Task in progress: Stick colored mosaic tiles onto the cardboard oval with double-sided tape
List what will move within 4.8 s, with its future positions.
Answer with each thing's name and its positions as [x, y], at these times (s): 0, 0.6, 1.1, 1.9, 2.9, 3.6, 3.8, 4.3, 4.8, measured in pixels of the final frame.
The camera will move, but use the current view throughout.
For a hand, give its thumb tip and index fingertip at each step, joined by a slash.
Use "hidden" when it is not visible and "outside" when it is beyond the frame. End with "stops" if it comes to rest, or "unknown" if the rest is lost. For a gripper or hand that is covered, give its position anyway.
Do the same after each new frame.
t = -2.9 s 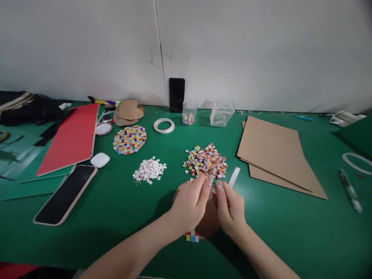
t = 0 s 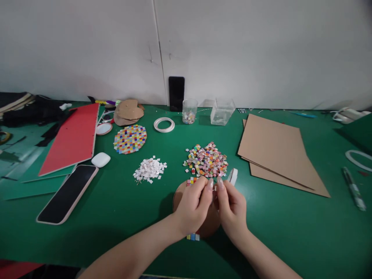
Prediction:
white double-sided tape roll: [231, 180] [234, 179] [232, 181] [232, 178] [210, 169] [217, 171] stops
left hand: [211, 184]/[208, 199] [208, 180]/[206, 194] [210, 185]/[208, 196] [205, 171]/[206, 186] [175, 163]/[172, 179] [172, 160]/[173, 170] [172, 161]/[166, 172] [147, 154]/[142, 164] [148, 160]/[145, 164]
right hand: [217, 184]/[219, 202] [219, 184]/[219, 201] [213, 186]/[214, 201] [219, 182]/[217, 197] [199, 174]/[199, 187] [204, 176]/[204, 190] [205, 176]/[205, 190] [205, 177]/[205, 190] [203, 178]/[206, 193]

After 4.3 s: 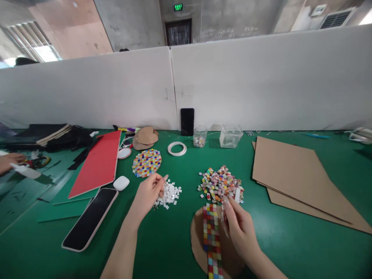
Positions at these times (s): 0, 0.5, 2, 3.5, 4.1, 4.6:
white double-sided tape roll: [236, 196] [235, 196] [234, 196] [232, 198] [213, 226] [213, 213]
left hand: [167, 178]/[162, 187] [167, 183]/[164, 187] [170, 188]/[171, 176] [193, 190]/[198, 203] [201, 202]/[200, 207] [201, 205]/[207, 200]
right hand: [224, 203]/[225, 217] [222, 204]/[226, 221] [222, 205]/[227, 221] [219, 205]/[225, 223] [215, 210]/[209, 223] [216, 219]/[206, 199]

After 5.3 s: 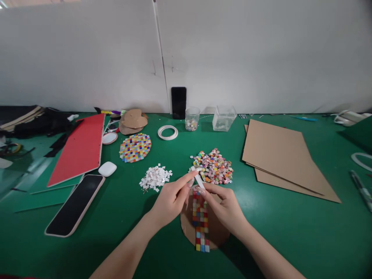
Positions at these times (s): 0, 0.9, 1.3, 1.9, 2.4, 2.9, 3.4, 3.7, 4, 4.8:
white double-sided tape roll: [199, 182] [192, 186] [193, 190] [193, 190] [194, 191] [193, 191] [195, 194] [196, 191] [205, 181] [219, 192]
left hand: [188, 186]/[197, 171] [180, 169]/[180, 179] [186, 175]/[188, 186] [188, 177]/[188, 187] [190, 180]/[187, 189] [190, 179]/[188, 189] [191, 182]/[190, 179] [187, 176]/[182, 172] [167, 156]/[166, 154] [216, 192]/[207, 181]
right hand: [201, 191]/[193, 195] [198, 194]/[195, 202] [197, 196]/[192, 202] [197, 196]/[195, 206] [197, 195]/[193, 204] [197, 195]/[194, 205] [195, 200]/[194, 211] [197, 203]/[195, 214] [217, 186]/[216, 203] [213, 188]/[216, 212]

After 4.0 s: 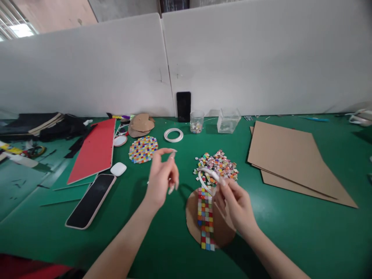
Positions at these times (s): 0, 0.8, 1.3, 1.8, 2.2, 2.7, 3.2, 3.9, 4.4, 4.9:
white double-sided tape roll: [209, 181] [224, 192] [230, 186] [232, 185] [235, 186] [235, 187] [234, 187] [231, 188] stops
left hand: [174, 157]/[173, 155] [220, 192]/[212, 181] [216, 198]/[217, 203] [214, 198]/[215, 204] [215, 200]/[214, 205] [217, 196]/[216, 207] [218, 197]/[213, 207] [222, 199]/[216, 207] [221, 200]/[218, 208] [222, 199]/[219, 209]
right hand: [221, 186]/[220, 203] [218, 187]/[220, 211] [221, 183]/[223, 200] [217, 184]/[220, 201] [219, 188]/[218, 205] [221, 189]/[221, 207] [221, 190]/[225, 210] stops

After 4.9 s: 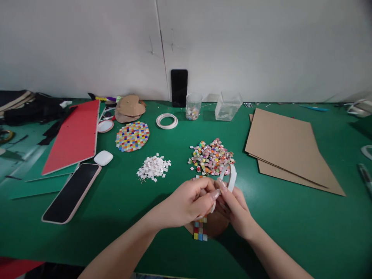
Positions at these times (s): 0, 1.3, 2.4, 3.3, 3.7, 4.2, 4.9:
left hand: [219, 193]/[215, 204] [217, 188]/[214, 201] [219, 202]/[211, 203] [211, 193]/[205, 201] [209, 192]/[205, 200] [204, 190]/[203, 198] [203, 191]/[203, 198]
right hand: [219, 183]/[222, 200] [218, 182]/[219, 202] [217, 181]/[217, 200] [211, 182]/[213, 197] [210, 181]/[213, 197] [214, 178]/[214, 198] [215, 178]/[213, 203]

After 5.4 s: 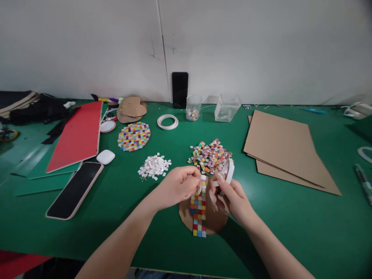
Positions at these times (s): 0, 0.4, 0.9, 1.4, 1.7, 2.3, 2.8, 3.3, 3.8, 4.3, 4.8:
white double-sided tape roll: [225, 177] [225, 179] [222, 178] [216, 177] [214, 177] [211, 182] [211, 184] [218, 188] [232, 183] [226, 184] [226, 184]
small yellow mosaic tile: [216, 184] hidden hidden hidden hidden [200, 189] [200, 188] [201, 190] hidden hidden hidden
small white tape backing scrap: [203, 177] [197, 167] [163, 165] hidden hidden hidden hidden hidden hidden hidden hidden
left hand: [198, 181]/[198, 188] [195, 172]/[195, 180] [164, 165]/[161, 168] [197, 178]/[192, 190] [196, 181]/[192, 191] [197, 183]/[197, 194] [197, 181]/[198, 193] [197, 182]/[198, 196] [191, 190]/[190, 203] [190, 209]/[188, 220] [187, 209]/[189, 217]
right hand: [215, 175]/[213, 196] [213, 175]/[215, 195] [213, 172]/[203, 192] [206, 177]/[202, 195] [204, 180]/[206, 196] [200, 181]/[202, 198] [201, 182]/[200, 195] [201, 181]/[198, 195] [213, 173]/[212, 192] [207, 176]/[207, 193] [206, 177]/[206, 193]

